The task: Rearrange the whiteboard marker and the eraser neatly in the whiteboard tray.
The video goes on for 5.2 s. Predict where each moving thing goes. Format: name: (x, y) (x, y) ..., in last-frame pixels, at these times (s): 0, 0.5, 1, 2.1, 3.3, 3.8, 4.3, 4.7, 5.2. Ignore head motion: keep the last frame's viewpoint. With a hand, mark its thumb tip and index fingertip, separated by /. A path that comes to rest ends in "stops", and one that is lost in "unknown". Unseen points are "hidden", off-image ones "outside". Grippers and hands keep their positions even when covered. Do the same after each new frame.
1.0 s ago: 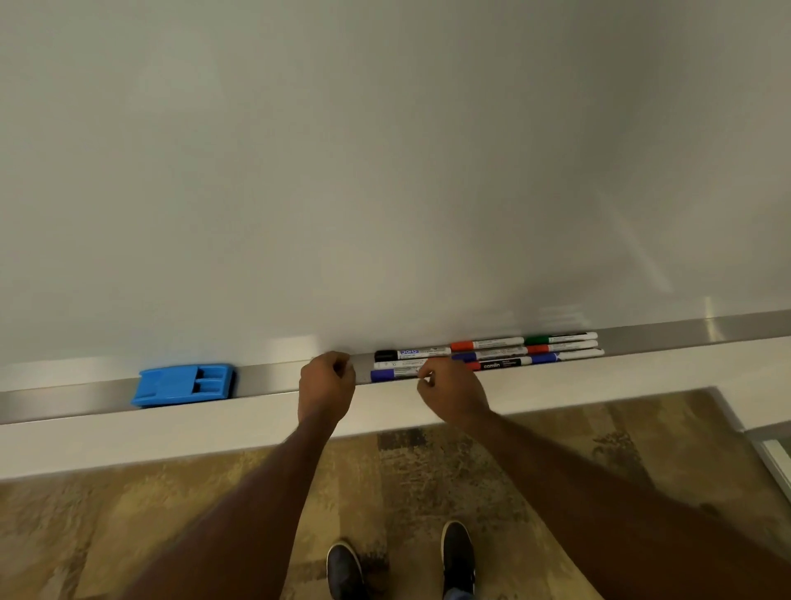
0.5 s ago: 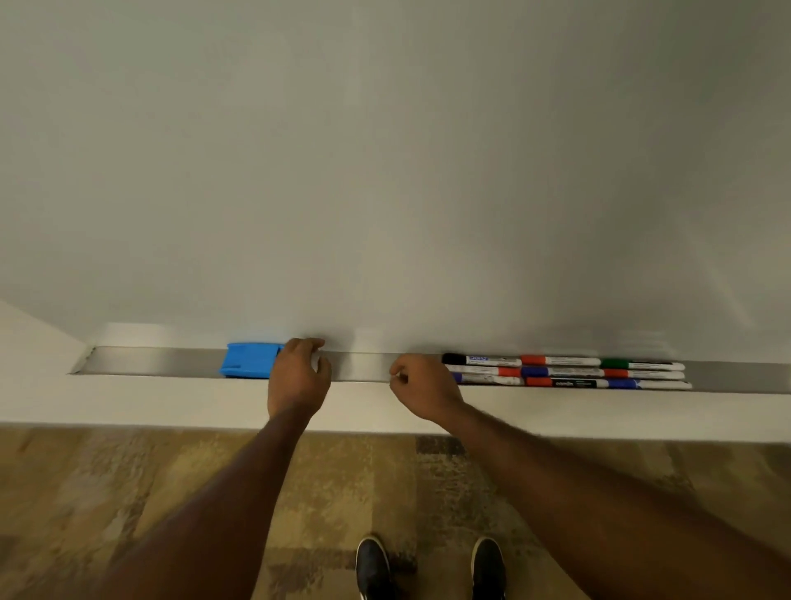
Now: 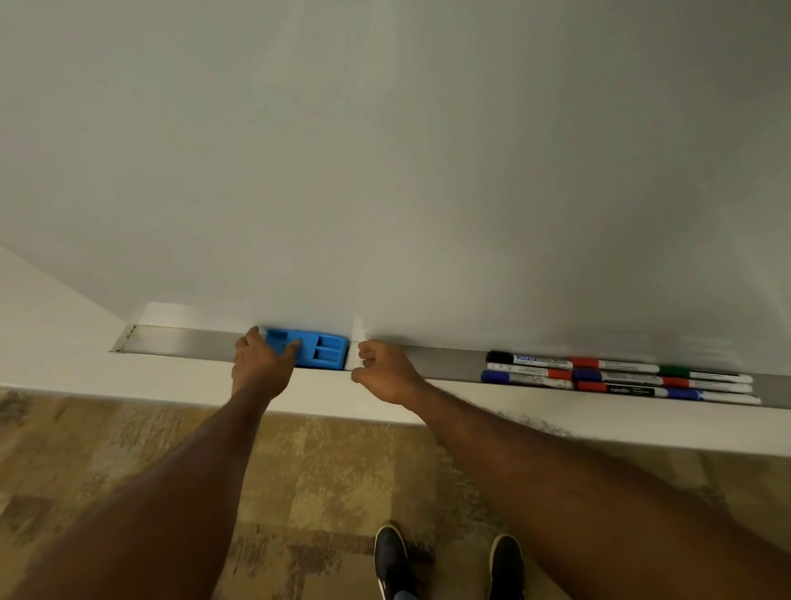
blue whiteboard eraser: (304, 349) (314, 349) (410, 356) (445, 360) stops
left hand: (299, 341)/(254, 333) (307, 343)/(280, 336) (396, 352)/(371, 335) (426, 362)/(405, 341) (567, 417)/(535, 364) (556, 405)/(524, 356) (561, 404)/(521, 357) (562, 405)/(522, 356) (543, 395)/(520, 356)
right hand: (355, 378)/(362, 355) (341, 376)/(340, 354) (423, 384)/(445, 346) (475, 382)/(485, 352) (568, 407)/(595, 367) (583, 405)/(606, 365) (583, 405)/(605, 365) (581, 407)/(605, 366) (588, 407)/(607, 366)

